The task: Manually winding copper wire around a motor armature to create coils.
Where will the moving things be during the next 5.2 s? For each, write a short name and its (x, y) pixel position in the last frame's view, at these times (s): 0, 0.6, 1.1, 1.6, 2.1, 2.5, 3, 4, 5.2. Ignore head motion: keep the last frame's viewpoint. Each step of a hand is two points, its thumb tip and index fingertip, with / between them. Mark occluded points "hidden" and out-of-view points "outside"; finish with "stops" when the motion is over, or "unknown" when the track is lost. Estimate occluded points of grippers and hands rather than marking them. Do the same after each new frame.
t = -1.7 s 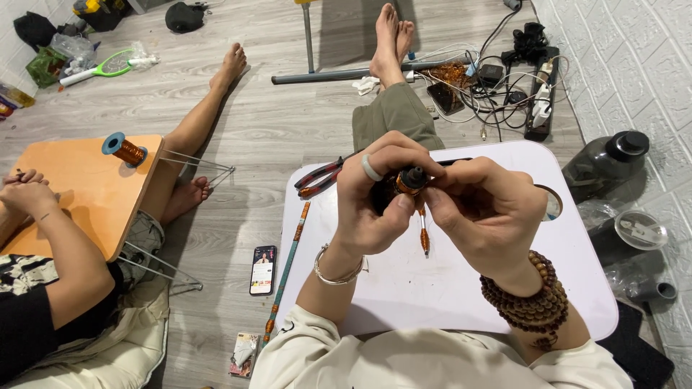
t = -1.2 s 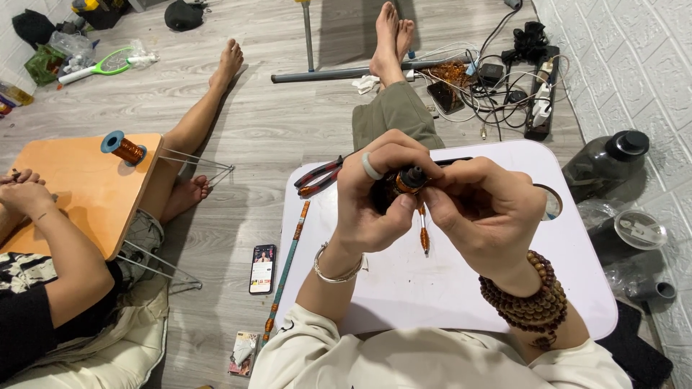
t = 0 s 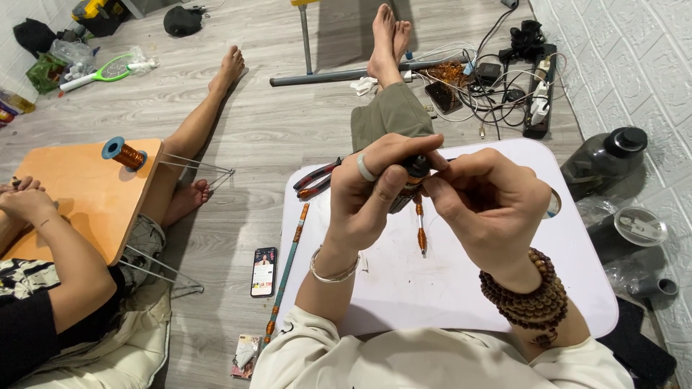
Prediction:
motor armature with copper winding: (408, 182) (401, 184) (395, 190) (400, 185) (408, 187) (412, 162) (413, 151) (413, 143) (404, 173)
left hand: (406, 167)/(440, 140) (412, 192)/(436, 156) (408, 197)/(431, 173) (391, 186)/(433, 144) (405, 188)/(435, 133) (408, 159)/(423, 116) (420, 152)/(425, 115) (414, 139)/(427, 119) (400, 172)/(417, 152)
right hand: (429, 177)/(437, 178) (423, 185)/(434, 186) (417, 195)/(429, 194) (414, 182)/(424, 185) (414, 185)/(421, 184) (425, 163)/(441, 158) (432, 145)/(434, 148) (431, 131)/(434, 135) (419, 170)/(423, 165)

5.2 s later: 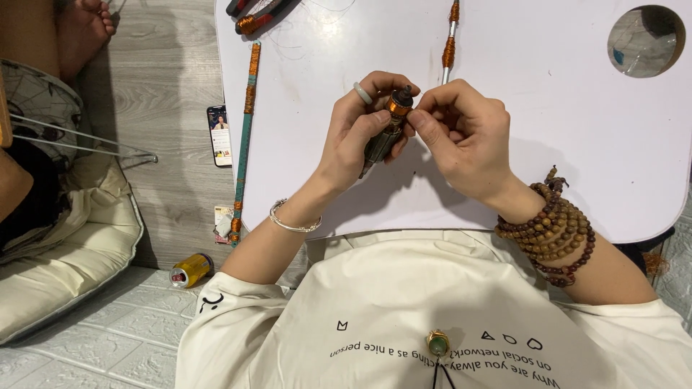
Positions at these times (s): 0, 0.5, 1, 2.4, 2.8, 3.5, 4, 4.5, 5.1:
motor armature with copper winding: (389, 124) (378, 146) (364, 174) (362, 183) (366, 179) (365, 180) (365, 186) (350, 216) (333, 265)
left hand: (383, 122)/(413, 91) (383, 152)/(400, 134) (369, 185)/(382, 169) (360, 181)/(376, 177) (364, 183)/(375, 176) (364, 180)/(375, 174) (363, 183)/(378, 179) (351, 213)/(361, 217) (334, 266)/(342, 266)
right hand: (413, 119)/(420, 113) (393, 143)/(398, 149) (379, 175)/(382, 181) (381, 175)/(384, 181) (383, 173)/(385, 178) (387, 177)/(392, 183) (384, 179)/(389, 184) (366, 215)/(369, 215) (347, 261)/(348, 266)

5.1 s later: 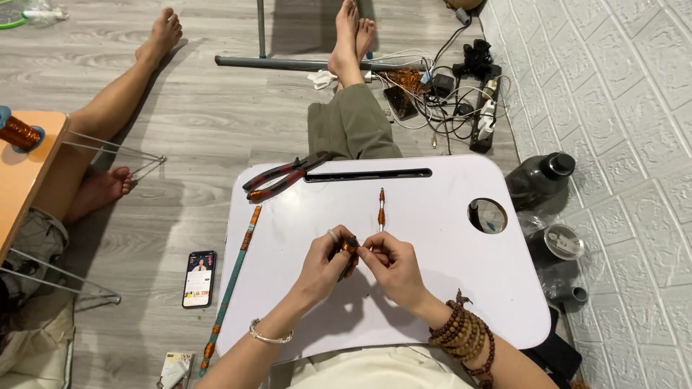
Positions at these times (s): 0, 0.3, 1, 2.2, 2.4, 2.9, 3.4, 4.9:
motor armature with copper winding: (347, 255) (355, 227) (366, 188) (372, 190) (373, 188) (374, 189) (375, 183) (379, 183)
left hand: (348, 257)/(356, 255) (360, 234)/(364, 233) (369, 196)/(380, 196) (386, 194)/(387, 176) (388, 190)/(392, 174) (373, 179)/(392, 169) (374, 187)/(392, 173) (381, 184)/(395, 152)
right hand: (360, 250)/(362, 255) (369, 226)/(372, 228) (385, 190)/(392, 192) (394, 185)/(397, 188) (393, 184)/(398, 187) (390, 184)/(395, 185) (389, 183)/(394, 186) (395, 179)/(396, 182)

